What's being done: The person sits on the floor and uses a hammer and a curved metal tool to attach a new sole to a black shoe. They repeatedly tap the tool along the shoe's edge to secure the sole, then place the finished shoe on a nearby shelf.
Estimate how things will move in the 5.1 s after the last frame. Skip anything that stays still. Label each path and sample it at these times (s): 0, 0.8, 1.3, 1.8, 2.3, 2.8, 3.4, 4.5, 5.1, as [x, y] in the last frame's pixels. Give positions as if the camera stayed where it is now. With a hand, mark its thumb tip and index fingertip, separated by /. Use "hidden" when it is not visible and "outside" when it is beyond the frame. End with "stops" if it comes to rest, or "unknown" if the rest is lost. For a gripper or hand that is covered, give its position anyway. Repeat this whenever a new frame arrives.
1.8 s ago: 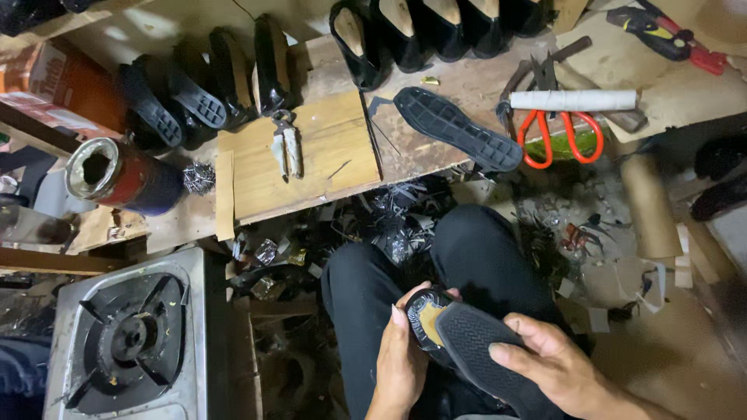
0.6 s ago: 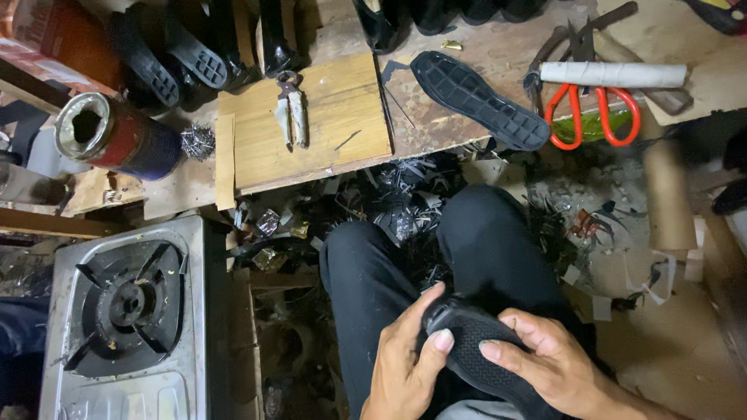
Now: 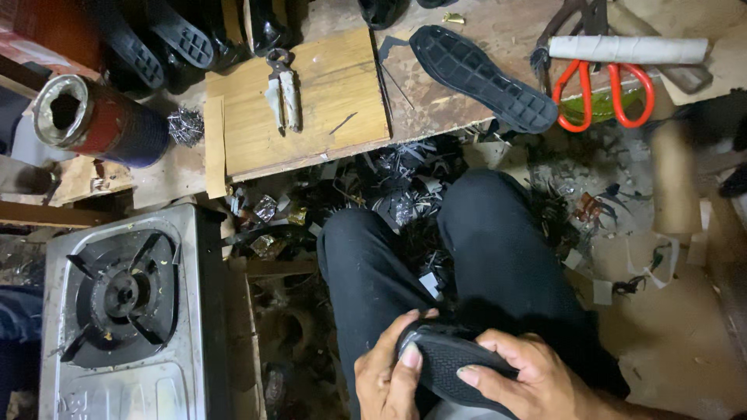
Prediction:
black shoe on a wooden last: [444, 333] [432, 351] [433, 353] [432, 360] [438, 350] [447, 346] [436, 277] [433, 234] [440, 231]
black rubber sole: [453, 367] [439, 386] [428, 386] [427, 392] [434, 379] [444, 374] [450, 300] [439, 270] [443, 263]
left hand: [411, 350]/[416, 313] [403, 363]/[406, 344] [387, 364]/[391, 352] [393, 371]/[386, 366] [404, 364]/[399, 346] [424, 365]/[420, 342] [433, 331]/[415, 303] [428, 254]/[416, 251] [435, 235]/[408, 240]
right hand: [470, 376]/[470, 364] [447, 389]/[453, 383] [461, 395]/[481, 389] [465, 401]/[474, 387] [464, 372]/[473, 367] [461, 367]/[471, 361] [478, 286]/[474, 257] [452, 275]/[463, 252] [457, 272]/[466, 255]

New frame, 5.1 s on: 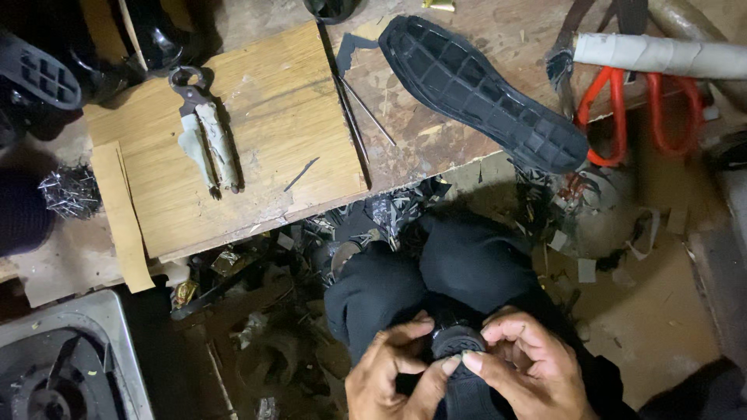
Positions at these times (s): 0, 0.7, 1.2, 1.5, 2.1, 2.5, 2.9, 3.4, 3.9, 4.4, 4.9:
black shoe on a wooden last: [453, 323] [483, 397] outside outside outside outside outside outside outside outside outside
black rubber sole: [463, 373] outside outside outside outside outside outside outside outside outside outside
left hand: [455, 355]/[421, 362] outside/[478, 404] outside outside outside outside outside outside outside outside outside
right hand: [475, 361]/[484, 341] outside/[508, 398] outside outside outside outside outside outside outside outside outside

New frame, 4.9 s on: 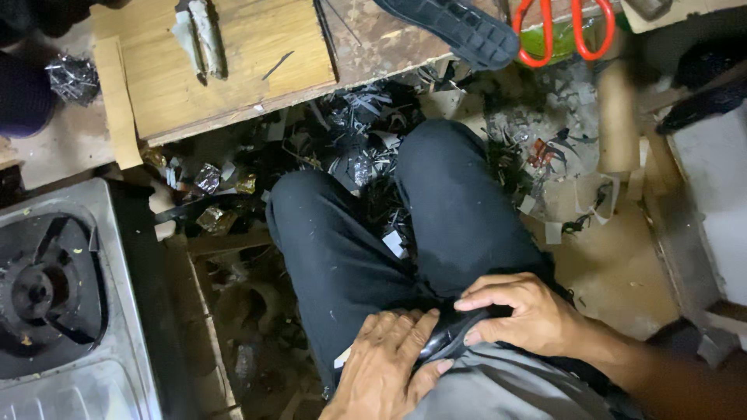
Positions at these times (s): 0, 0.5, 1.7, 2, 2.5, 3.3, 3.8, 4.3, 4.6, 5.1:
black shoe on a wooden last: [444, 333] [446, 345] [438, 306] [435, 304] [404, 263] [408, 256] [418, 254] [421, 259] [424, 258] [419, 262]
black rubber sole: [453, 344] [449, 363] [400, 314] [402, 326] [401, 290] [411, 279] [419, 277] [425, 283] [430, 278] [424, 284]
left hand: [446, 368]/[429, 313] [450, 385]/[436, 323] [426, 298]/[346, 207] [410, 310]/[346, 213] [359, 309]/[331, 280] [401, 285]/[395, 254] [400, 282]/[389, 255] [408, 299]/[402, 268] [407, 295]/[396, 264] [410, 300]/[400, 269]
right hand: [474, 340]/[463, 308] [459, 365]/[448, 325] [475, 317]/[429, 278] [471, 332]/[433, 284] [446, 285]/[438, 244] [422, 277]/[433, 266] [452, 280]/[447, 257] [445, 287]/[457, 262] [458, 286]/[457, 251] [440, 289]/[436, 257]

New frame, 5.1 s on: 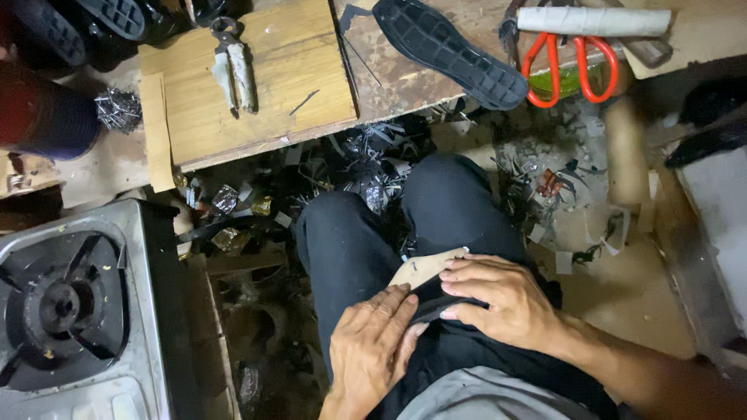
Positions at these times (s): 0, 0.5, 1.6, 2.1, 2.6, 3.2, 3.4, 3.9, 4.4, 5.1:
black shoe on a wooden last: [430, 289] [399, 321] [427, 322] [431, 318] [423, 306] [409, 290] [407, 282] [421, 292] [409, 257] [397, 252]
black rubber sole: [434, 312] [393, 311] [445, 312] [447, 306] [442, 294] [426, 282] [422, 277] [439, 290] [423, 255] [412, 248]
hammer with white-wrapped handle: [565, 20] [565, 20] [627, 7] [544, 338] [530, 311] [520, 286] [513, 267] [529, 264] [510, 243] [499, 230]
left hand: [421, 327]/[412, 296] [341, 335]/[315, 286] [376, 231]/[403, 226] [387, 226]/[414, 229] [392, 223]/[411, 232] [390, 222]/[406, 231] [387, 226]/[401, 226] [432, 256]/[410, 231] [437, 257]/[408, 227] [427, 252]/[407, 220]
right hand: [450, 317]/[446, 285] [452, 309]/[440, 277] outside/[574, 20] [494, 335]/[483, 312] [471, 298]/[476, 288] [474, 277]/[466, 271] [457, 267]/[452, 259] [479, 262]/[469, 256] [460, 244]/[455, 237] [454, 235]/[442, 227]

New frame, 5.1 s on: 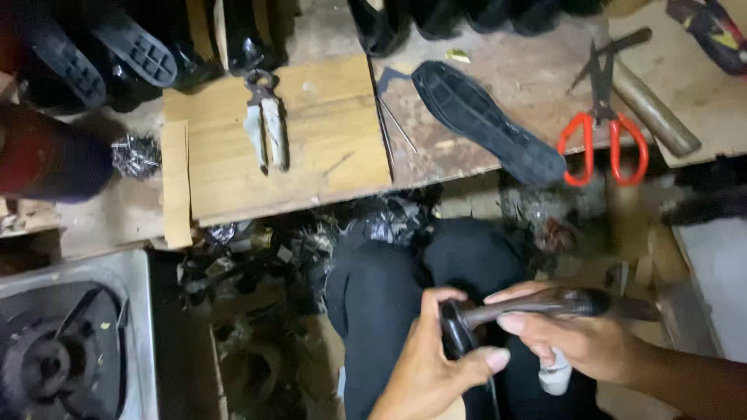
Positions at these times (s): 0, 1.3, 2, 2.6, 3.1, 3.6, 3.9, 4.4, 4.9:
black shoe on a wooden last: [463, 350] outside [447, 352] [438, 341] [438, 350] [440, 347] [472, 381] [463, 368] [458, 343]
black rubber sole: [481, 348] outside [475, 352] [466, 343] [465, 347] [470, 345] [497, 370] [491, 362] [480, 339]
hammer with white-wrapped handle: [558, 321] outside outside [573, 417] [543, 370] [540, 343] [568, 382] [574, 362] [566, 321]
left hand: [506, 361]/[467, 308] outside [438, 356]/[487, 365] [438, 364]/[454, 353] [443, 374]/[451, 354] [453, 375]/[452, 345] [435, 328]/[429, 300] [441, 311]/[439, 304] [453, 315]/[443, 306]
right hand: [516, 327]/[497, 312] outside/[577, 374] outside [519, 411]/[515, 392] [501, 358]/[494, 347] [505, 310]/[491, 310] [530, 349]/[509, 340] [542, 347]/[517, 335] [521, 329]/[504, 325]

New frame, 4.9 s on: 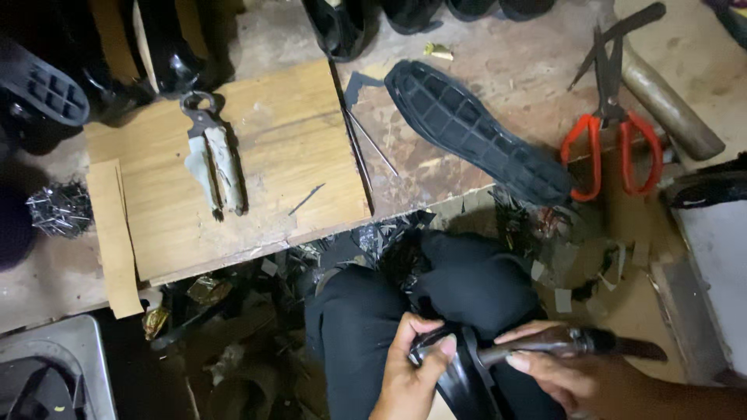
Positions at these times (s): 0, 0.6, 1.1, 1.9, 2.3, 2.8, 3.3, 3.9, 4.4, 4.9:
black shoe on a wooden last: [458, 379] [457, 382] outside outside outside [457, 391] [448, 377] [442, 369] [459, 387] [437, 354]
black rubber sole: [481, 373] [486, 377] outside outside outside [479, 383] [469, 369] [465, 362] [489, 385] [440, 345]
hammer with white-wrapped handle: [572, 348] [553, 302] outside outside outside outside [576, 415] outside outside [522, 419]
left hand: [450, 348]/[438, 337] [454, 348]/[442, 335] outside outside outside [453, 410]/[462, 390] [451, 402]/[460, 381] [445, 394]/[452, 373] outside/[462, 389] [400, 407]/[372, 353]
right hand: [524, 359]/[506, 350] [507, 324]/[492, 322] outside outside outside [554, 415]/[524, 397] [527, 411]/[507, 399] outside outside outside/[499, 409]

